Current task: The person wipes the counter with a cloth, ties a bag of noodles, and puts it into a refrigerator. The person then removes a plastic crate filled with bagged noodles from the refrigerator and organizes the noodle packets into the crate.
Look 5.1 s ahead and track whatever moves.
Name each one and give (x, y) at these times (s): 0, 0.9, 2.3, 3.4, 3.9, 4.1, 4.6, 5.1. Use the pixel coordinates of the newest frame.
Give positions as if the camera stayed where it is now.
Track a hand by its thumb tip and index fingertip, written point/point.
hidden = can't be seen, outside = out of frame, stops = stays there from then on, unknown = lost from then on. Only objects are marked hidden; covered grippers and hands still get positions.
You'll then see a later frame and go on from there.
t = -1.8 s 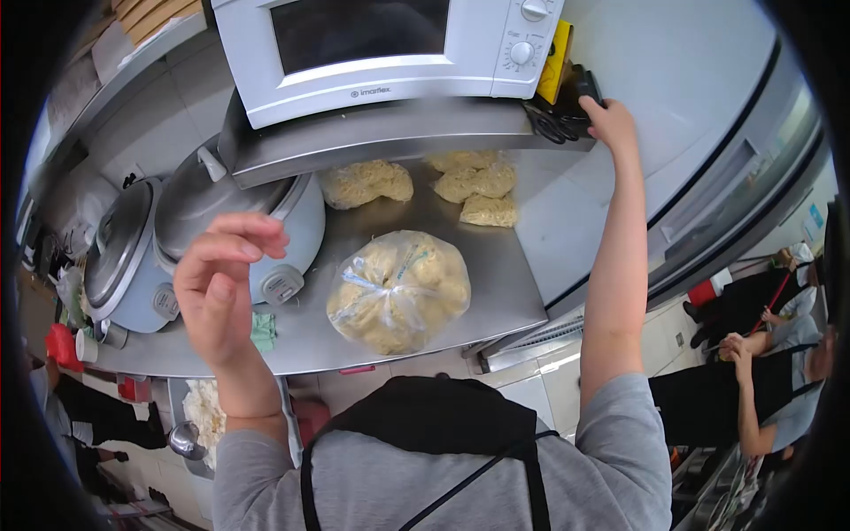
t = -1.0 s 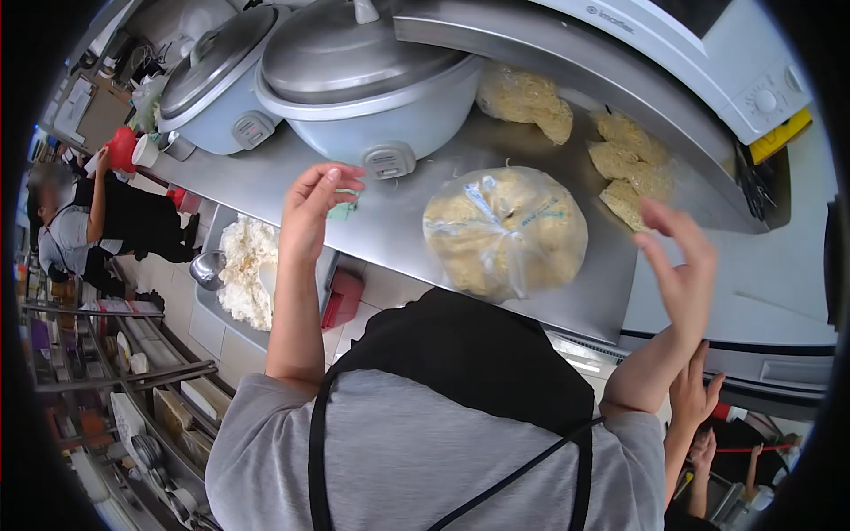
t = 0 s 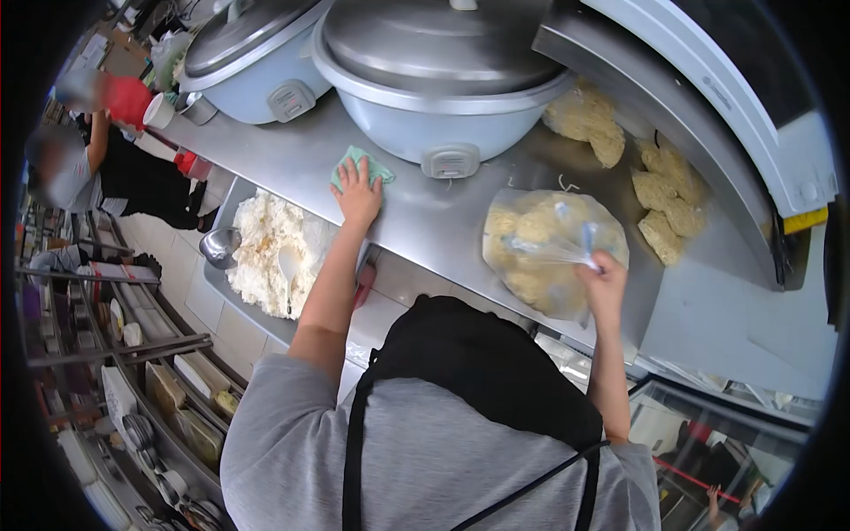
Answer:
large clear plastic bag of noodles: (554, 254) (614, 333) (602, 369) (558, 435) (552, 430) (547, 433) (544, 425) (571, 409)
green cleaning cloth: (361, 170) (241, 155) (535, 215) (603, 287) (608, 329) (622, 335) (644, 313) (554, 207)
left hand: (378, 181)/(362, 160) (244, 155)/(239, 147) (527, 234)/(547, 222) (585, 284)/(612, 288) (592, 345)/(614, 345) (609, 328)/(629, 326) (636, 334)/(647, 327) (549, 232)/(561, 213)
right hand: (581, 268)/(589, 273) (661, 336)/(662, 342) (646, 399)/(643, 407) (583, 466)/(582, 472) (570, 468)/(571, 472) (567, 468)/(566, 471) (559, 462)/(558, 466) (601, 453)/(601, 461)

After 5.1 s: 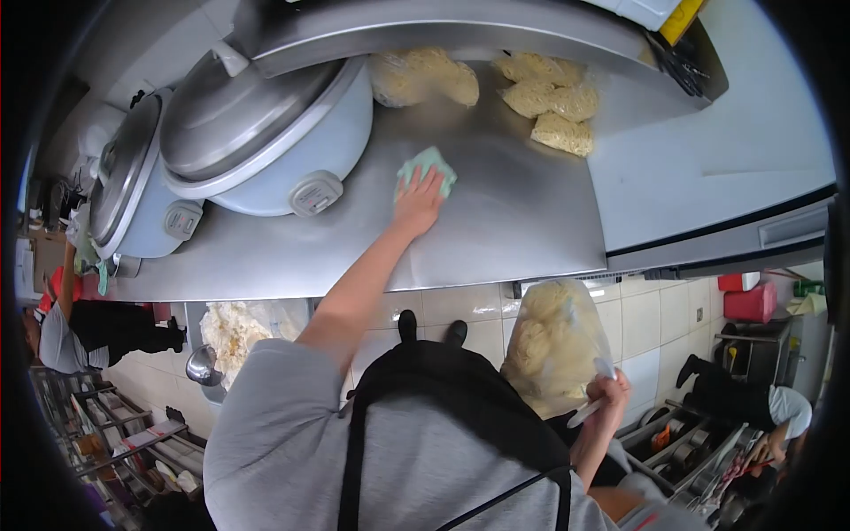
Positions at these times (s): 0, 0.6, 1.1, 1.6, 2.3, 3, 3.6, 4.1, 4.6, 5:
large clear plastic bag of noodles: (556, 346) (451, 212) (416, 206) (460, 221) (493, 252) (483, 249) (477, 248) (475, 241) (476, 245) (486, 200)
green cleaning cloth: (426, 174) (219, 274) (221, 283) stops
left hand: (438, 198)/(439, 174) (232, 275)/(218, 264) (252, 247)/(250, 242) (432, 100)/(429, 124) (488, 201)/(493, 180) (479, 207)/(478, 209) (464, 205)/(475, 202) (414, 180)/(421, 171) (481, 203)/(476, 207) (464, 111)/(462, 121)
right hand: (603, 378)/(607, 386) (496, 164)/(488, 176) (477, 179)/(466, 189) (549, 172)/(537, 179) (480, 198)/(480, 202) (511, 220)/(496, 201) (490, 232)/(488, 227) (533, 245)/(529, 251) (545, 220)/(534, 225) (568, 172)/(562, 187)

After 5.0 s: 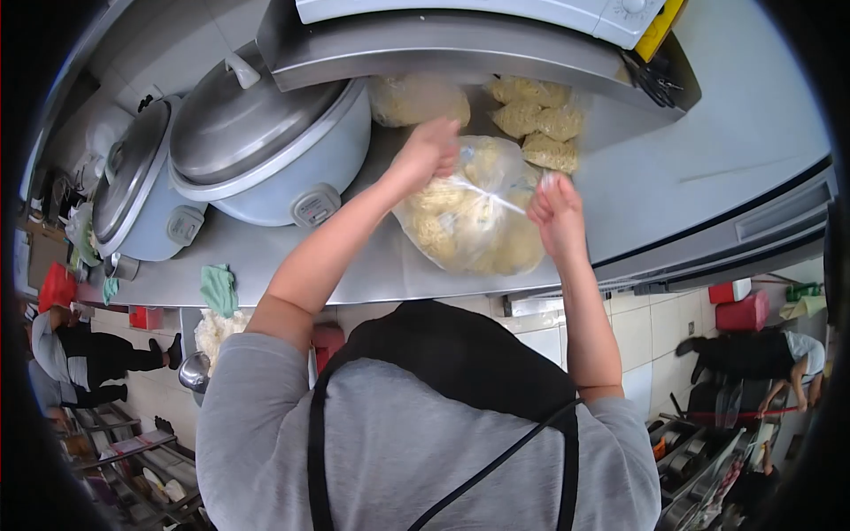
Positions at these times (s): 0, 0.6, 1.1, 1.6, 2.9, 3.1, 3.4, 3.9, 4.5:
large clear plastic bag of noodles: (474, 208) (460, 211) (460, 217) (464, 215) (459, 221) (458, 219) (456, 222) (462, 222) (470, 222)
left hand: (455, 128)/(454, 138) (467, 214)/(464, 211) (473, 151)/(481, 151) (463, 197)/(462, 190) (459, 199)/(458, 195) (460, 201)/(456, 198) (454, 202)/(454, 200) (451, 154)/(453, 153) (407, 193)/(409, 178)
right hand: (549, 182)/(543, 196) (506, 242)/(506, 228) (461, 196)/(462, 196) (466, 190)/(469, 189) (470, 202)/(467, 198) (467, 207)/(463, 200) (464, 210)/(461, 202) (458, 227)/(457, 221) (703, 229)/(714, 222)

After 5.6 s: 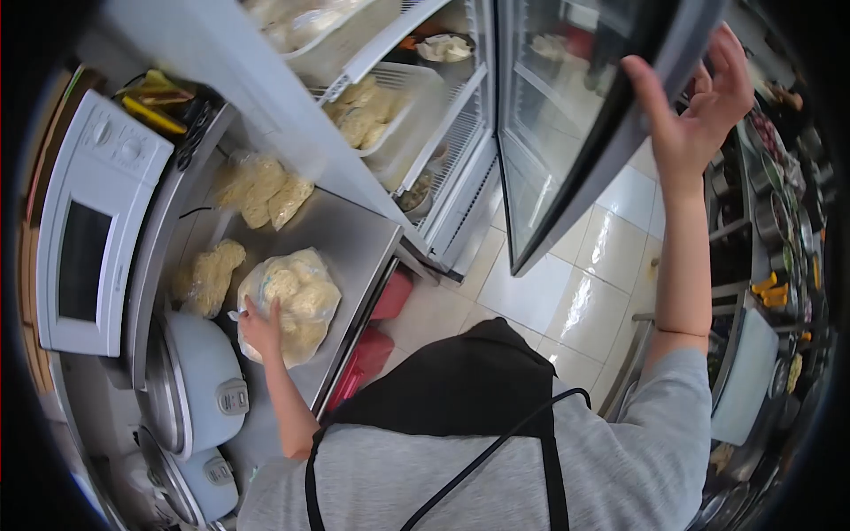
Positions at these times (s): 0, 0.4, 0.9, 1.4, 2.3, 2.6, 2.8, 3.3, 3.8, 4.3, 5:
large clear plastic bag of noodles: (290, 307) (295, 305) (433, 269) (522, 174) (501, 109) (468, 115) (458, 131) stops
glass refrigerator door: (578, 106) (622, 128) (622, 119) (623, 101) (575, 33) stops
left hand: (276, 301)/(247, 298) (271, 304)/(258, 310) (379, 259)/(373, 254) (516, 185)/(516, 181) (498, 111)/(494, 107) (481, 142)/(475, 133) (482, 196)/(480, 195) (472, 228)/(467, 231) (454, 232)/(454, 232) (518, 321)/(516, 328) (507, 206)/(497, 210)
right hand: (633, 56)/(723, 41) (759, 88)/(778, 92) (758, 84)/(760, 81) (765, 98)/(770, 95) (531, 127)/(522, 138) (470, 116)/(478, 119) (454, 128)/(460, 121) (553, 190)/(553, 187) (584, 176)/(588, 177) (567, 133)/(568, 135) (553, 100)/(550, 103)

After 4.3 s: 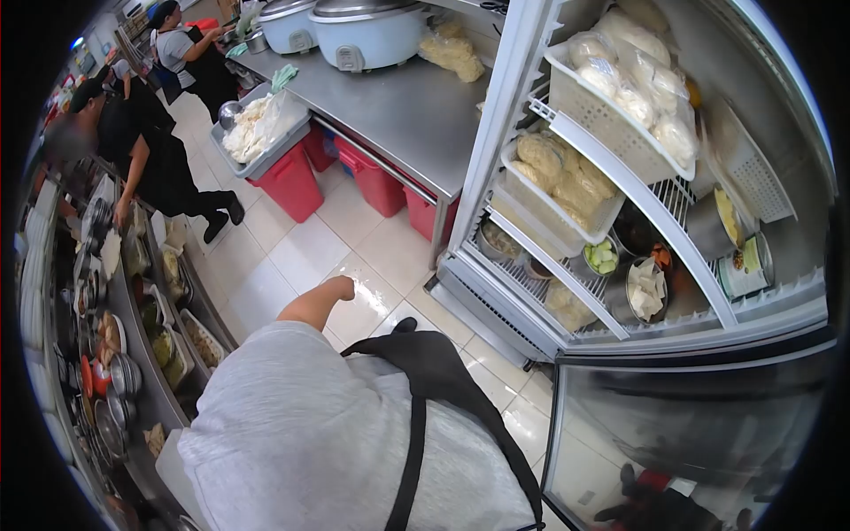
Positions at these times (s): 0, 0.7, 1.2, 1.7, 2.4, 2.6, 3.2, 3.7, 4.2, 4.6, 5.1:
white plastic crate of noodle packets: (560, 186) (560, 186) (559, 186) (551, 231) (382, 266) (351, 218) (375, 125) (384, 98) stops
small packet of yellow noodles: hidden hidden (572, 214) (541, 295) (389, 333) (362, 273) (370, 157) (378, 116) (377, 121) (391, 102) (441, 133)
small noodle packet with blue print: hidden hidden (578, 194) (585, 234) (425, 250) (388, 196) (408, 121) (414, 100) (414, 100) (414, 100) (406, 93)
small packet of yellow noodles: hidden hidden hidden (557, 268) (410, 295) (381, 244) (393, 150) (396, 118) stops
left hand: (348, 297)/(344, 295) (439, 293)/(440, 286) (467, 219)/(471, 219) (491, 182)/(509, 205) (317, 256)/(332, 243) (287, 221)/(300, 212) (329, 112)/(339, 110) (400, 60)/(410, 46) (386, 67)/(398, 54) (340, 61)/(345, 54) (359, 80)/(361, 77)
right hand: (534, 422)/(533, 424) (574, 415)/(573, 412) (591, 228)/(597, 224) (561, 322)/(573, 303) (420, 357)/(433, 326) (390, 284)/(399, 255) (391, 166)/(402, 154) (397, 115)/(413, 111) (382, 117)/(382, 105) (386, 89)/(392, 79) (397, 84)/(394, 66)

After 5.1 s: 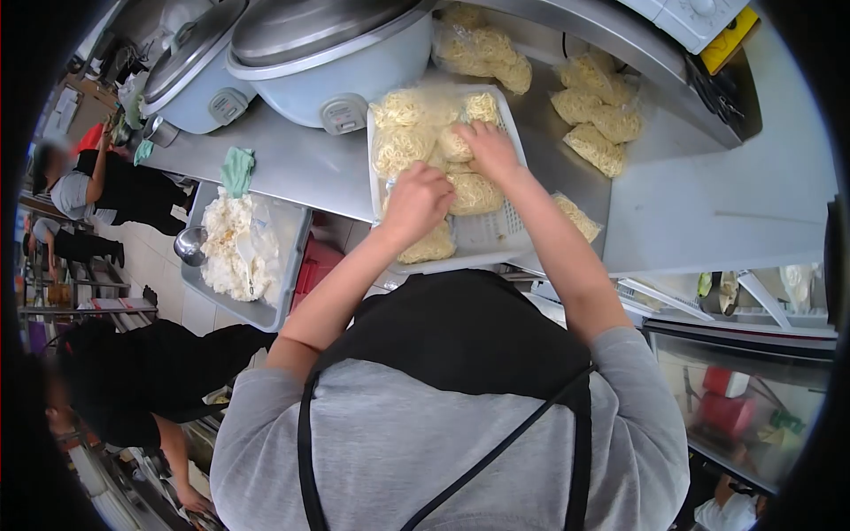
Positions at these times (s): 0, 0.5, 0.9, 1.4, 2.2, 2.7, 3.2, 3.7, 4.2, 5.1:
green cleaning cloth: (238, 171) (238, 171) (238, 171) (238, 171) (247, 164) (261, 152) (472, 171) (470, 239) (481, 230) (484, 213)
small noodle packet with blue print: (461, 142) (556, 178) (562, 184) stops
small packet of yellow noodles: (474, 194) (482, 194) (517, 147) (566, 157) stops
small packet of yellow noodles: hidden (474, 158) (474, 158) (480, 156) (555, 122) stops
left hand: (446, 195)/(447, 189) (473, 202)/(476, 188) (505, 170)/(497, 146) (476, 165)/(475, 146) (255, 130)/(246, 129) (245, 145)/(240, 145) (388, 136)/(379, 141) (390, 135)/(379, 149) stops
right hand: (474, 154)/(458, 124) (556, 180)/(563, 148) (533, 161)/(553, 134) (560, 159)/(576, 137) (549, 134)/(555, 119) (510, 105)/(500, 105) (490, 181)/(481, 175) (480, 248)/(474, 252) (497, 246)/(495, 244) (504, 228)/(499, 228)

